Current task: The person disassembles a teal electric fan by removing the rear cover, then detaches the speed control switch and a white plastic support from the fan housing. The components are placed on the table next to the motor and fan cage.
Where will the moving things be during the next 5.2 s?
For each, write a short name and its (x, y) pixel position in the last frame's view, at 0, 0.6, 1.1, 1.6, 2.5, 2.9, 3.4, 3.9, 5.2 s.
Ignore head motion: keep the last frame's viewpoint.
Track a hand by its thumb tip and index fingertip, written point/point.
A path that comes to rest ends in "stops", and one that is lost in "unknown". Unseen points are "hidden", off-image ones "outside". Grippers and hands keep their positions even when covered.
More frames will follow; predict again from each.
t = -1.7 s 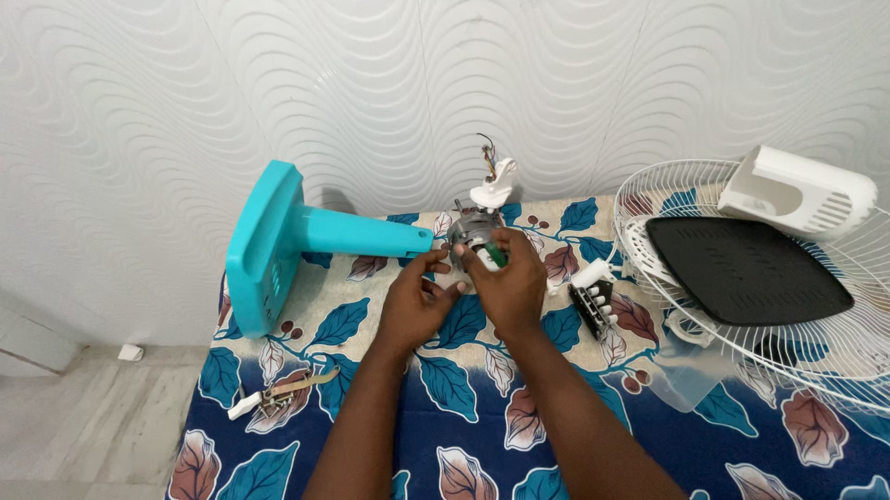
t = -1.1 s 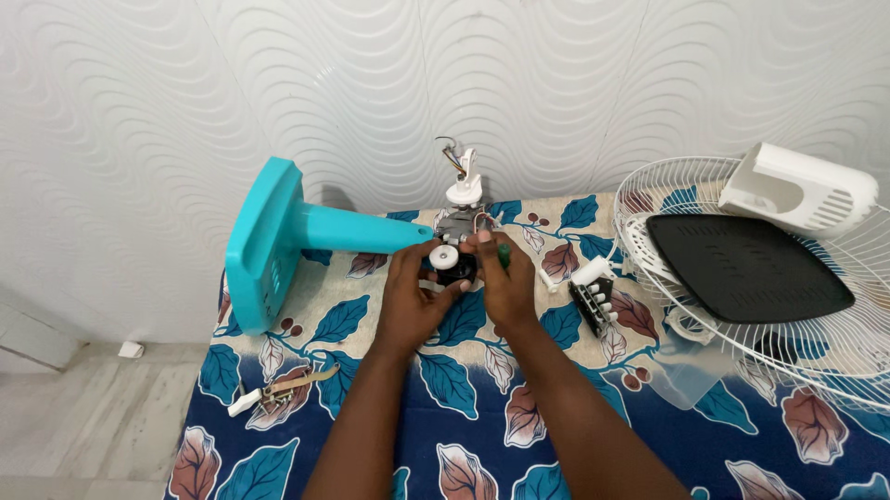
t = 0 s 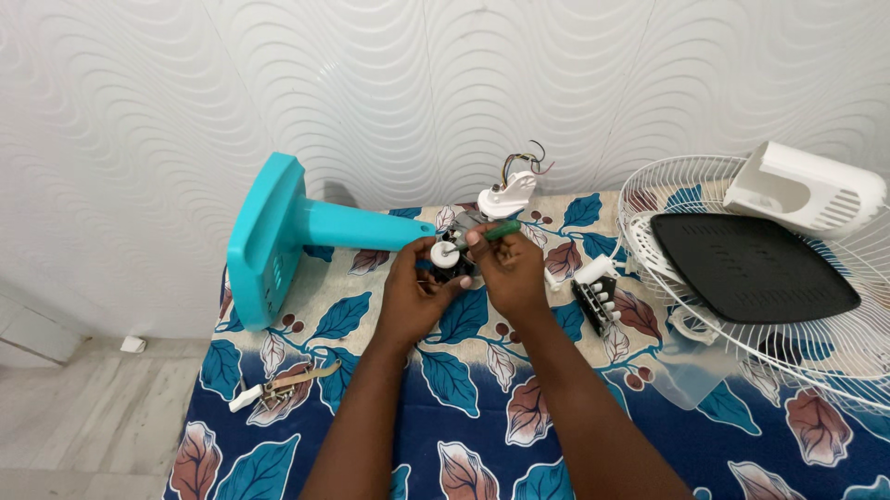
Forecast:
left hand: (466, 282)/(436, 244) (467, 282)/(450, 242) stops
right hand: (470, 238)/(471, 235) (471, 238)/(470, 236) (464, 242)/(468, 238) (462, 247)/(465, 229) (463, 250)/(476, 203) (464, 250)/(476, 205) (460, 248)/(474, 202) (471, 242)/(488, 202) (474, 243)/(477, 209)

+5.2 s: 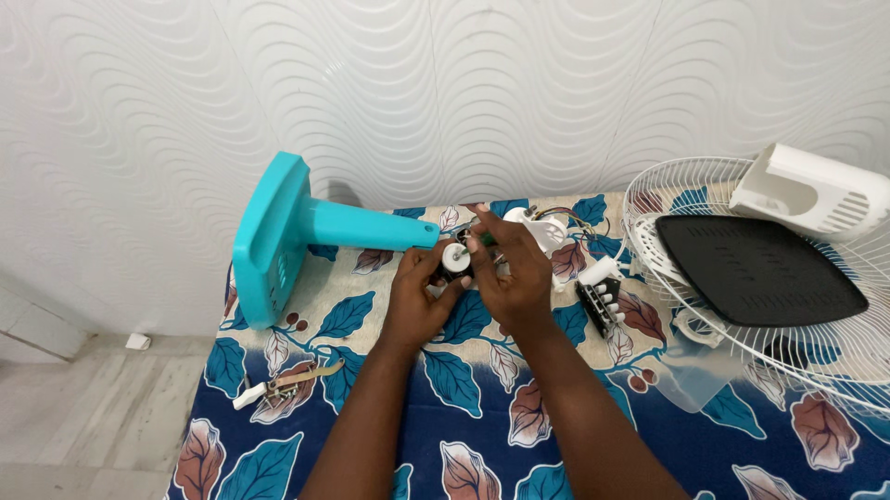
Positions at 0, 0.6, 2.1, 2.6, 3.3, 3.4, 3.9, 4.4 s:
left hand: (467, 282)/(454, 237) (467, 283)/(452, 238) (464, 282)/(448, 237) (463, 281)/(448, 239) (463, 281)/(448, 238) (463, 281)/(446, 239) (464, 276)/(436, 243) (463, 274)/(438, 232)
right hand: (476, 243)/(480, 209) (471, 246)/(486, 210) (468, 250)/(472, 214) (464, 247)/(476, 207) (461, 248)/(474, 210) (468, 245)/(480, 205) (471, 243)/(494, 206) (467, 246)/(480, 237)

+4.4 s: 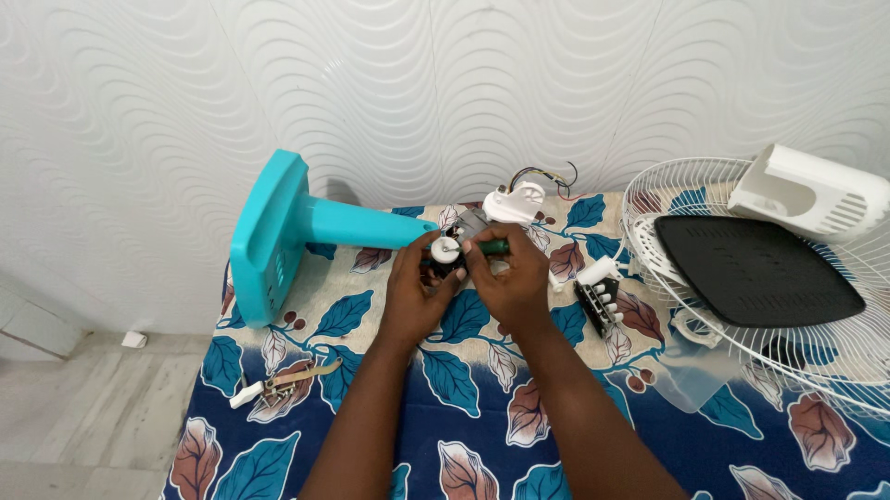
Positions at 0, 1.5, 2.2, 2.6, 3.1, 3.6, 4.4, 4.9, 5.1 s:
left hand: (463, 274)/(438, 232) (466, 281)/(440, 237) (473, 286)/(452, 237) stops
right hand: (467, 246)/(481, 237) (461, 258)/(465, 248) (474, 242)/(478, 242) (471, 245)/(478, 242) (470, 245)/(477, 245) (469, 245)/(481, 242) (464, 247)/(478, 246) (475, 243)/(497, 201) (470, 244)/(486, 205)

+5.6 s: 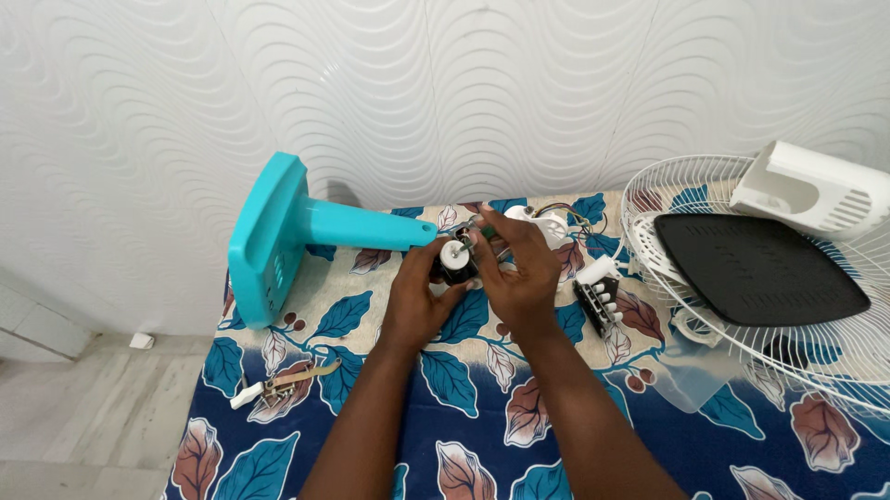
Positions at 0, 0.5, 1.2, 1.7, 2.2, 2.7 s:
right hand: (471, 238)/(482, 206) (470, 241)/(488, 203) (471, 241)/(485, 205) (461, 243)/(462, 233) (465, 246)/(483, 200) (459, 245)/(474, 207)

